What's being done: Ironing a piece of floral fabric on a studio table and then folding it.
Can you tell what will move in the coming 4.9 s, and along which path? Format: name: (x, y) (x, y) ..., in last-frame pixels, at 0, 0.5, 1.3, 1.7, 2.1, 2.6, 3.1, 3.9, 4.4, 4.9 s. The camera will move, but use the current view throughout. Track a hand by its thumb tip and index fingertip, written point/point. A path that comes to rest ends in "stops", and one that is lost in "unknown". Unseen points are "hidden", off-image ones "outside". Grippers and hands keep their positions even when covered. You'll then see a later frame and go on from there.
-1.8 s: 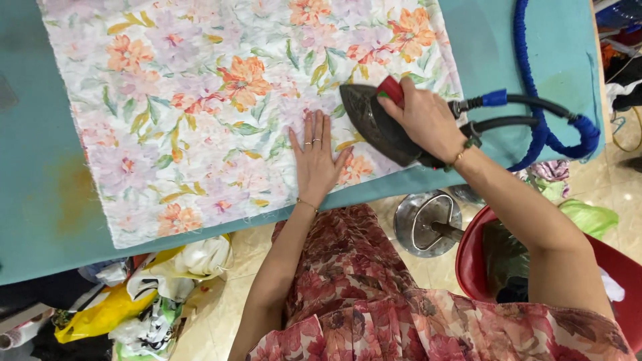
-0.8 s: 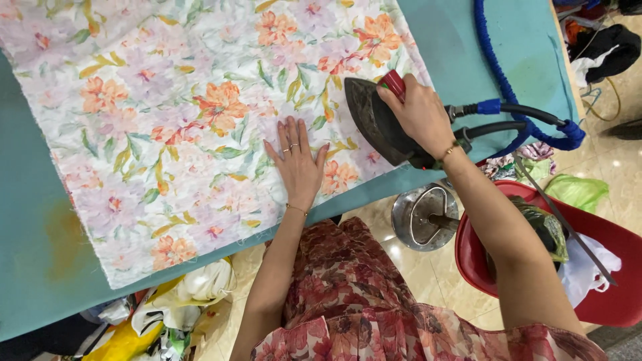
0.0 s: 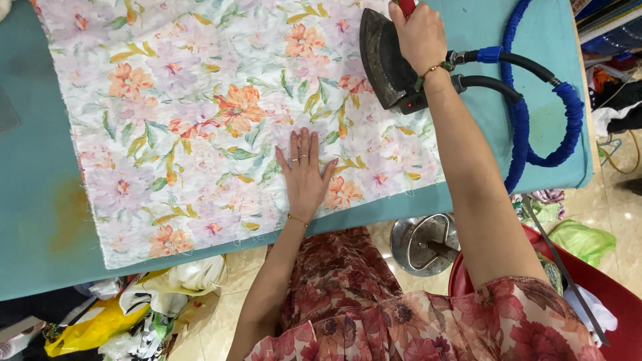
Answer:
black steam iron with red handle: (398, 60) (404, 120) (319, 169) (294, 157) (300, 151) (380, 131) (408, 121) (241, 185) (234, 183) (254, 161)
left hand: (334, 161)/(312, 134) (327, 164)/(304, 137) (236, 186)/(210, 165) (233, 188)/(206, 166) (228, 188)/(204, 165) (231, 180)/(206, 158) (194, 180)/(166, 161) (119, 204)/(84, 193) (115, 202)/(81, 190) (95, 209)/(69, 191)
right hand: (391, 8)/(413, 23) (400, 79)/(423, 89) (304, 141)/(334, 144) (272, 127)/(304, 129) (283, 119)/(314, 123) (373, 94)/(397, 104) (407, 84)/(428, 97) (211, 166)/(244, 155) (204, 163)/(237, 154) (224, 136)/(257, 131)

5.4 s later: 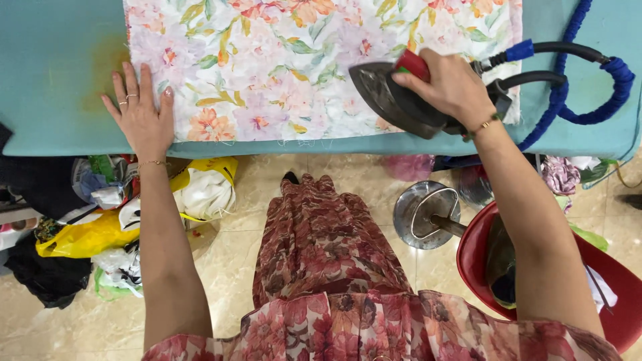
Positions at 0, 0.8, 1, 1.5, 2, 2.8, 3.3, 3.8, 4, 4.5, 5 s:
black steam iron with red handle: (411, 96) (300, 122) (278, 120) (294, 122) (334, 131) (247, 132) (244, 138) (242, 156) (248, 137) (332, 142) (284, 142)
left hand: (168, 92)/(144, 66) (146, 92)/(111, 71) (144, 92)/(107, 73) (140, 92)/(104, 75) (150, 84)/(116, 64) (164, 94)/(155, 62) (166, 88)/(159, 57) (169, 91)/(162, 60) (166, 91)/(160, 60) (177, 96)/(161, 61) (176, 96)/(154, 59)
right hand: (396, 75)/(423, 68) (272, 121)/(300, 103) (250, 118)/(279, 99) (267, 122)/(295, 102) (313, 133)/(336, 113) (222, 130)/(252, 110) (223, 146)/(249, 118) (219, 162)/(244, 138) (227, 141)/(255, 118) (318, 141)/(338, 122) (265, 129)/(297, 119)

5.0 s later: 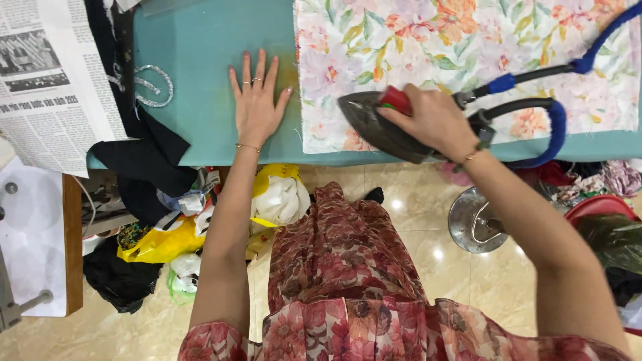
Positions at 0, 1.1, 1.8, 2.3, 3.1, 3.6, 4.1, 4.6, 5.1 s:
black steam iron with red handle: (396, 123) (344, 102) (335, 95) (327, 64) (326, 65) (324, 61) (321, 38) (318, 10) (320, 29)
left hand: (289, 89)/(273, 57) (259, 78)/(259, 59) (239, 75)/(247, 64) (272, 81)/(270, 66) (274, 82)/(274, 69) (276, 83)/(275, 68) (290, 93)/(281, 66) stops
right hand: (381, 111)/(408, 101) (324, 82)/(354, 76) (316, 70)/(347, 70) (306, 18)/(338, 28) (307, 16)/(337, 27) (306, 12)/(336, 24) outside outside outside

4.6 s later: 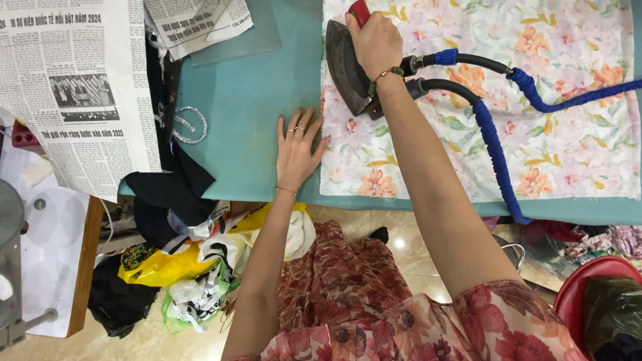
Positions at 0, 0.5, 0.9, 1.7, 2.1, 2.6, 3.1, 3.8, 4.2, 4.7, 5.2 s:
black steam iron with red handle: (358, 66) (360, 83) (370, 105) (396, 107) (388, 91) (355, 66) (351, 61) (361, 64) (366, 81) (377, 54) (412, 80)
left hand: (328, 138)/(320, 117) (328, 141)/(319, 118) (316, 137)/(309, 117) (319, 143)/(305, 120) (316, 142)/(307, 117) (310, 137)/(284, 116) (306, 141)/(281, 123) (320, 130)/(299, 104) (333, 112)/(317, 86) (345, 115)/(336, 88) (345, 118)/(339, 90)
right hand: (347, 15)/(371, 29) (350, 34)/(375, 46) (361, 60)/(384, 74) (392, 63)/(415, 80) (377, 45)/(402, 60) (340, 21)/(364, 31) (326, 18)/(354, 25) (343, 20)/(370, 28) (347, 40)/(376, 44) (371, 3)/(392, 21) (413, 32)/(431, 52)

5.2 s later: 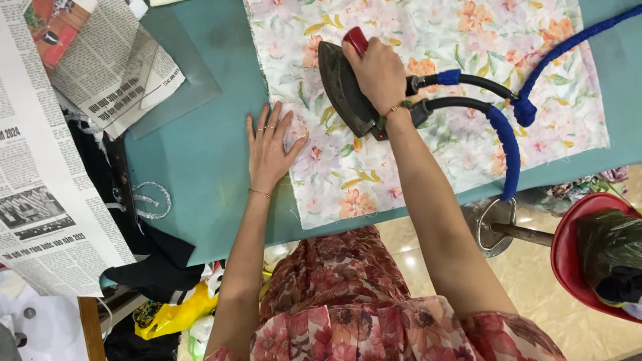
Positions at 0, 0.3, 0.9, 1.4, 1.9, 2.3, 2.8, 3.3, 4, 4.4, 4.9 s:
black steam iron with red handle: (357, 88) (364, 109) (369, 93) (370, 83) (373, 90) (378, 91) (374, 82) (381, 92) (390, 153) (426, 110) (433, 86)
left hand: (303, 140)/(290, 114) (304, 141)/(290, 115) (311, 138)/(300, 115) (413, 121)/(410, 114) (393, 141)/(386, 132) (394, 132)/(394, 122) (413, 123)/(421, 109) (301, 150)/(296, 124) (295, 149)/(284, 127) (295, 150)/(284, 129) (328, 151)/(308, 128)
right hand: (344, 44)/(369, 57) (351, 71)/(377, 82) (357, 53)/(385, 64) (364, 55)/(393, 63) (364, 53)/(392, 62) (369, 53)/(395, 64) (369, 55)/(396, 64) (374, 46)/(396, 60) (378, 127)/(404, 131) (421, 71)/(443, 84) (435, 38)/(456, 55)

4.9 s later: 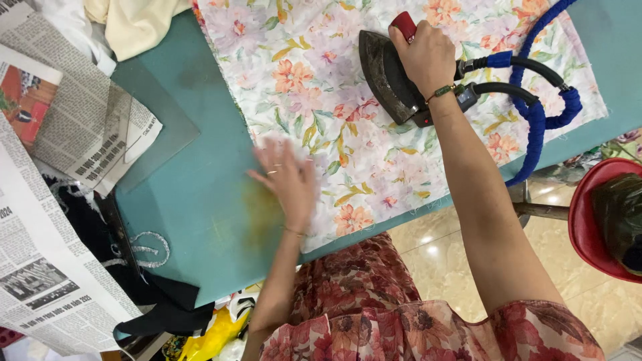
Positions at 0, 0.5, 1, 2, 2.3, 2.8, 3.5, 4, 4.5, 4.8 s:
black steam iron with red handle: (400, 76) (410, 60) (414, 54) (382, 113) (350, 164) (378, 128) (450, 88) (505, 72) (420, 80) (425, 30)
left hand: (306, 159)/(283, 140) (355, 146)/(335, 120) (354, 149)/(333, 124) (302, 157)/(277, 140) (296, 158)/(272, 140) (345, 178)/(328, 152) (375, 189)/(364, 162) (398, 173)/(387, 145) (386, 155)/(373, 127) (388, 150)/(371, 122)
right hand: (392, 30)/(418, 42) (403, 13)/(430, 21) (403, 7)/(432, 14) (366, 80)/(396, 82) (329, 146)/(357, 138) (361, 100)/(392, 103) (452, 41)/(477, 54) (506, 23)/(532, 41) (404, 49)/(435, 45) outside

